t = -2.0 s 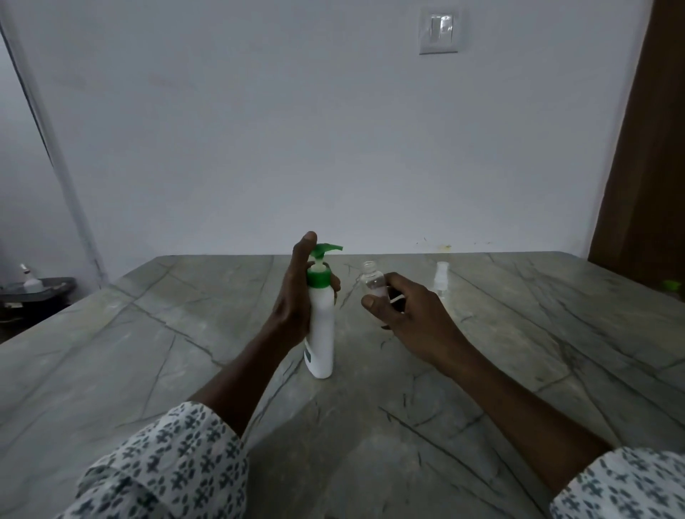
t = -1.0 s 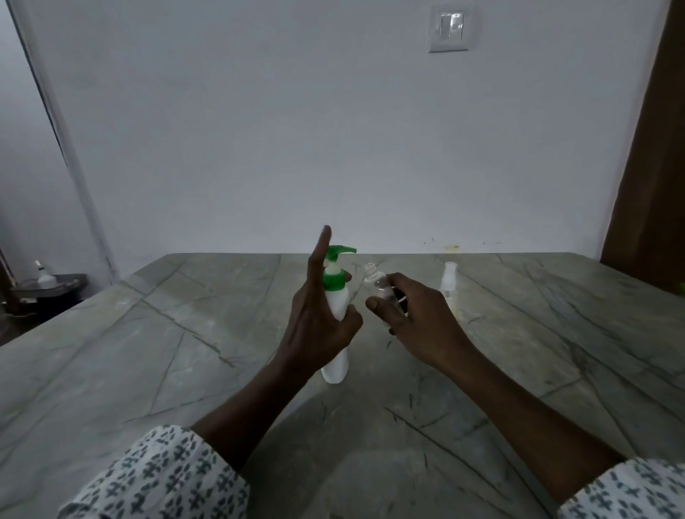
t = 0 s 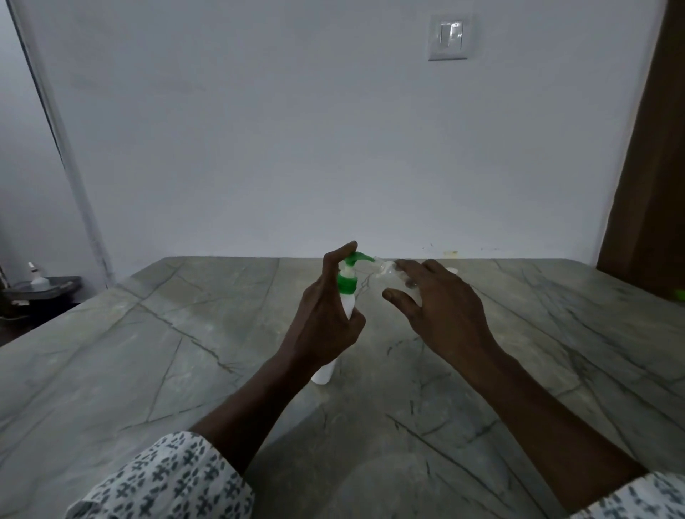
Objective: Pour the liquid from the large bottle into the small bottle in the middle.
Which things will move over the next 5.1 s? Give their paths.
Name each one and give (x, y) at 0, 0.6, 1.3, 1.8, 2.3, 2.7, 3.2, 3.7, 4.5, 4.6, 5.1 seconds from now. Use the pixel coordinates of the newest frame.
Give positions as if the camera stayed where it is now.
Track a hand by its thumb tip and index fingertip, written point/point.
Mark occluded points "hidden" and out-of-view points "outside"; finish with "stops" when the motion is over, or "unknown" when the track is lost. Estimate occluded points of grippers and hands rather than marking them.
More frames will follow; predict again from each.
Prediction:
small clear bottle: (400, 280) (401, 290) (391, 300) (394, 301) (398, 297) (397, 299) stops
left hand: (368, 314)/(355, 246) (369, 312)/(362, 254) (358, 315)/(361, 264) (361, 316)/(363, 259) (358, 317)/(365, 261) (359, 316)/(364, 268) (362, 317)/(366, 259) (362, 316)/(365, 266) (363, 316)/(366, 264) (362, 318)/(366, 259) (363, 316)/(364, 270)
right hand: (384, 286)/(395, 256) (382, 295)/(396, 271) (372, 305)/(388, 279) (373, 306)/(390, 283) (383, 303)/(398, 275) (382, 304)/(397, 276) (379, 304)/(398, 277) (376, 307)/(394, 280) (374, 310)/(391, 284) (375, 309)/(391, 284) (376, 314)/(393, 294)

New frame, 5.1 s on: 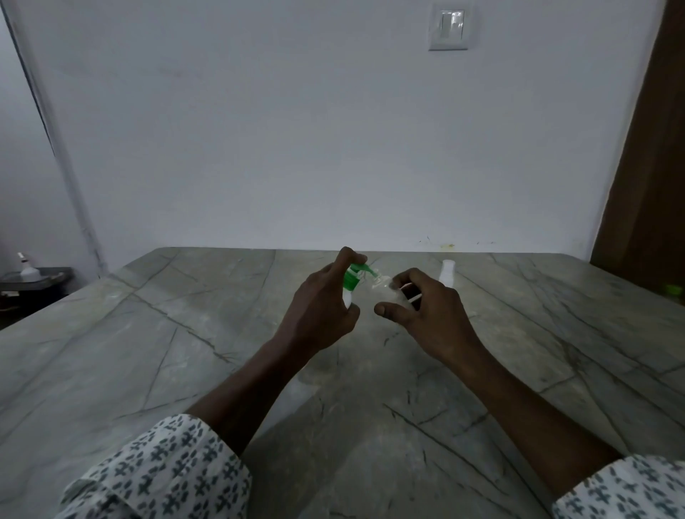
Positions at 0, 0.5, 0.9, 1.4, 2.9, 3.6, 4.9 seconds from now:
right hand: (374, 304)/(390, 284) (386, 292)/(383, 283) (391, 294)/(380, 288) (388, 300)/(378, 293) (383, 293)/(382, 278) (384, 290)/(376, 287) (384, 292)/(374, 289)

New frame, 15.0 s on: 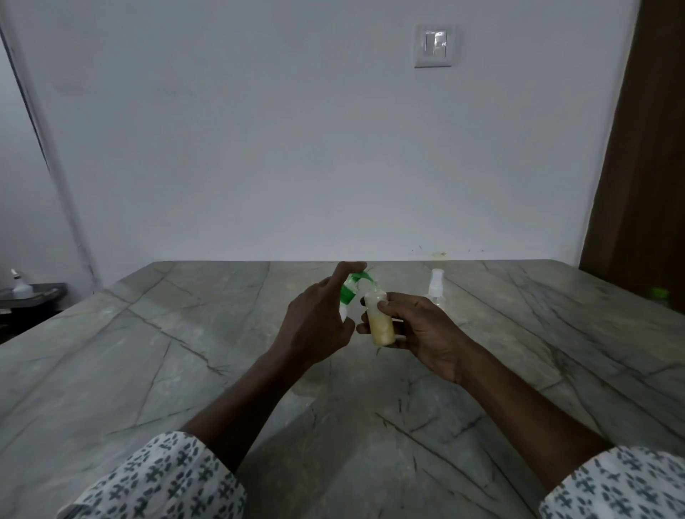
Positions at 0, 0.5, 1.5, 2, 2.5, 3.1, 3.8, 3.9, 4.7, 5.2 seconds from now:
white pump bottle with green top: (340, 314) (340, 312) (341, 313) (339, 312) (339, 313) (339, 312) (339, 313) (339, 313) (332, 310) (308, 308)
left hand: (355, 318)/(359, 263) (355, 317)/(357, 271) (361, 321)/(362, 265) (355, 319)/(357, 275) (361, 318)/(356, 258) (358, 314)/(356, 259) (353, 317)/(357, 262) (353, 316)/(357, 261) (355, 311)/(344, 250) (325, 292)/(297, 237)

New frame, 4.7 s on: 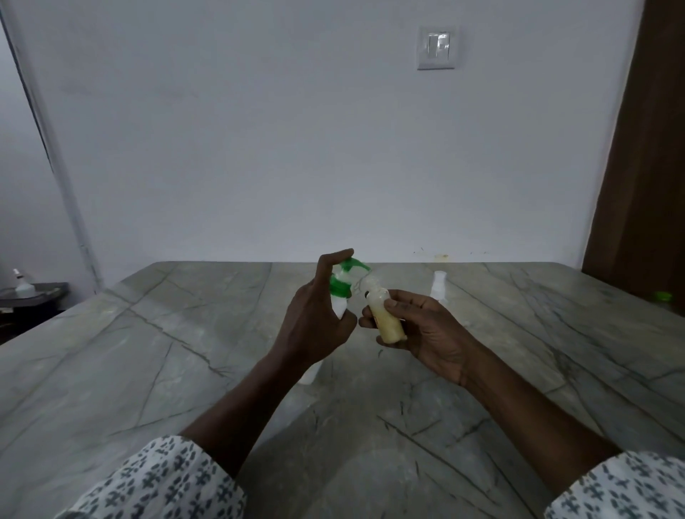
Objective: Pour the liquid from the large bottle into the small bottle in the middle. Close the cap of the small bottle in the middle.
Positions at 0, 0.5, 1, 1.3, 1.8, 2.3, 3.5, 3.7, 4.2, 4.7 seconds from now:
white pump bottle with green top: (334, 311) (310, 309) (308, 314) stops
small clear bottle: (384, 315) (382, 312) (380, 314) (371, 327) (373, 325) (367, 332) (369, 336) stops
blue spray cap with tube: hidden hidden hidden hidden hidden hidden (416, 341) (417, 284) (403, 258) (374, 296)
left hand: (357, 313)/(347, 252) (327, 294)/(300, 238) (335, 293)/(291, 240) (311, 263)/(265, 225) (374, 336)/(351, 303) (382, 341)/(359, 316) (370, 350)/(352, 304) (368, 353)/(352, 312) (378, 343)/(365, 321) (377, 343)/(365, 319)
right hand: (385, 301)/(370, 296) (386, 301)/(372, 295) (386, 307)/(373, 298) (373, 323)/(370, 310) (372, 331)/(372, 317) (374, 345)/(366, 319) (416, 334)/(421, 332) (414, 288)/(412, 291) (404, 263)/(400, 261) (375, 298)/(368, 287)

